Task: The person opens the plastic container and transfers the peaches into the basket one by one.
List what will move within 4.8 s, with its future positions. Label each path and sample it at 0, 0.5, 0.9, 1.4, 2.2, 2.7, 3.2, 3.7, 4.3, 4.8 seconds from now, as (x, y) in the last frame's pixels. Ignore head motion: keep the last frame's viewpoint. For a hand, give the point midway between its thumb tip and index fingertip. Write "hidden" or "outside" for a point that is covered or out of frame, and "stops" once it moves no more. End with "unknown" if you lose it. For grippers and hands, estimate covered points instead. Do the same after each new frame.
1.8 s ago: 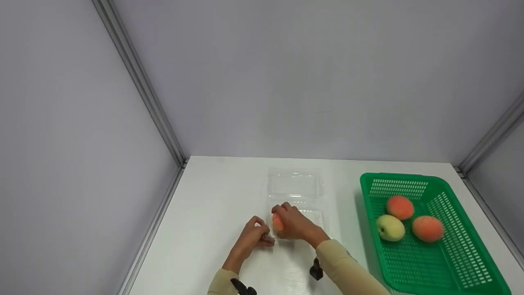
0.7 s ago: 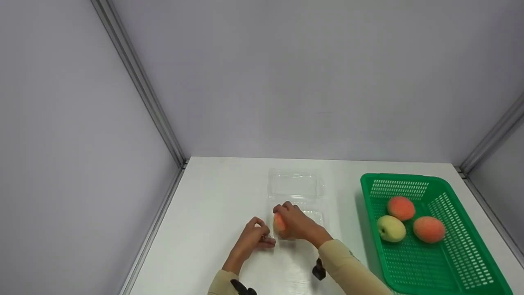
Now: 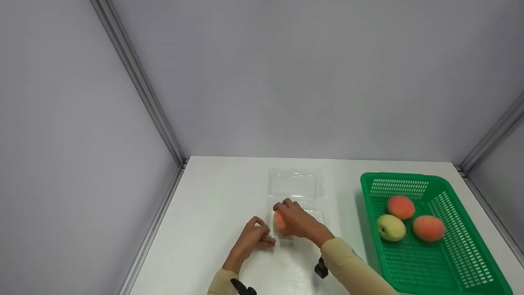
orange-pink peach: (280, 220) (281, 218) (282, 217) (285, 216) (289, 214) (293, 212) (297, 211) (300, 211) (305, 210) (310, 209)
right hand: (279, 218) (279, 217) (280, 216) (283, 215) (286, 213) (291, 211) (293, 210) (296, 210) (301, 210) (305, 208)

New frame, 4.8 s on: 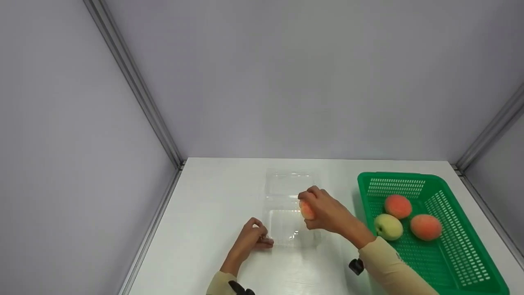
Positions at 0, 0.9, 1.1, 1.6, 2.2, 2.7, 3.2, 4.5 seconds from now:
orange-pink peach: (307, 209) (316, 207) (317, 206) (324, 204) (335, 204) (342, 202) (348, 201) (361, 198)
right hand: (302, 208) (311, 206) (312, 205) (319, 203) (329, 203) (336, 201) (342, 199) (357, 195)

